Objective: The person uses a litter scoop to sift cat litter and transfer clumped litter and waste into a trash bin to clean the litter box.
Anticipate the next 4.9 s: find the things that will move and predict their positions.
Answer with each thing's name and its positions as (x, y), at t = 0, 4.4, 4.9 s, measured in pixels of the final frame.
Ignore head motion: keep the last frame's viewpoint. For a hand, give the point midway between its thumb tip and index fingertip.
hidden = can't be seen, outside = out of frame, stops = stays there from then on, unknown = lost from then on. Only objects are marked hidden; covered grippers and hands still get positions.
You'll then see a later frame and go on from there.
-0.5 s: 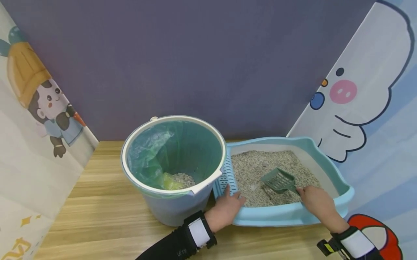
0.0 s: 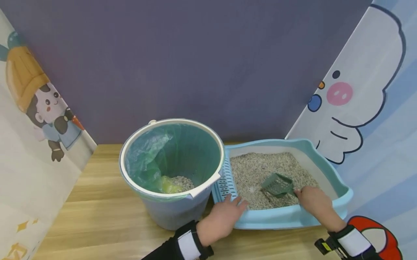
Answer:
left hand: (243, 217) (189, 204) (190, 203)

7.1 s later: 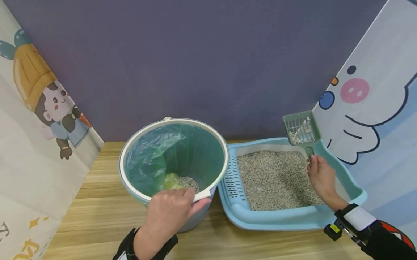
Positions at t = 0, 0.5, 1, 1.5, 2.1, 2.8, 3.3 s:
green slotted litter scoop: (302, 131) (301, 133) (289, 145) (287, 148) (287, 149) (275, 141) (223, 114)
right hand: (314, 159) (315, 160) (313, 168) (304, 168) (305, 169) (295, 158) (251, 136)

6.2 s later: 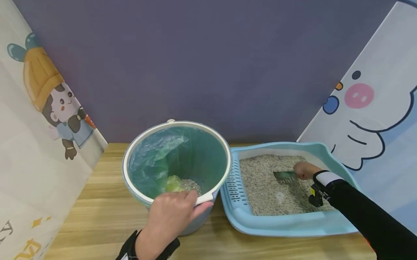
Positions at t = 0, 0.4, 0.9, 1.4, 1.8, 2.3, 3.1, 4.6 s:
green slotted litter scoop: hidden hidden hidden hidden (298, 142) (304, 138) (296, 144) (271, 130)

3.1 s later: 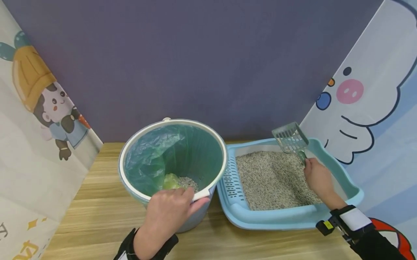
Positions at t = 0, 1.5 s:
green slotted litter scoop: (291, 139) (267, 127)
right hand: (309, 163) (287, 149)

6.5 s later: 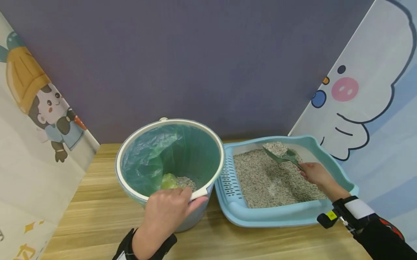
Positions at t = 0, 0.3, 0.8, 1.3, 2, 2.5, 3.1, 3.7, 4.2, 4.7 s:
green slotted litter scoop: (281, 154) (284, 148) (290, 134) (290, 134) (286, 144) (282, 148) (286, 147) (280, 151) (251, 122) (200, 126)
right hand: (303, 167) (302, 168) (303, 161) (303, 160) (305, 165) (298, 167) (304, 168) (297, 169) (274, 142) (232, 139)

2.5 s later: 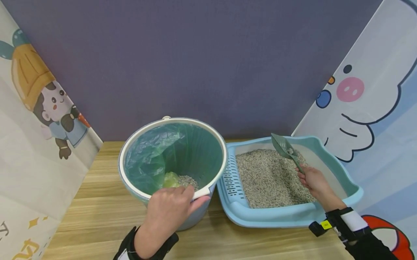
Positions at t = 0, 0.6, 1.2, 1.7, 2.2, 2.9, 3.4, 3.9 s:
green slotted litter scoop: (285, 148) (289, 147) (283, 152) (254, 122) (203, 125) (216, 121) (265, 131) (264, 169)
right hand: (301, 167) (308, 169) (300, 170) (277, 142) (235, 139) (249, 139) (285, 148) (284, 173)

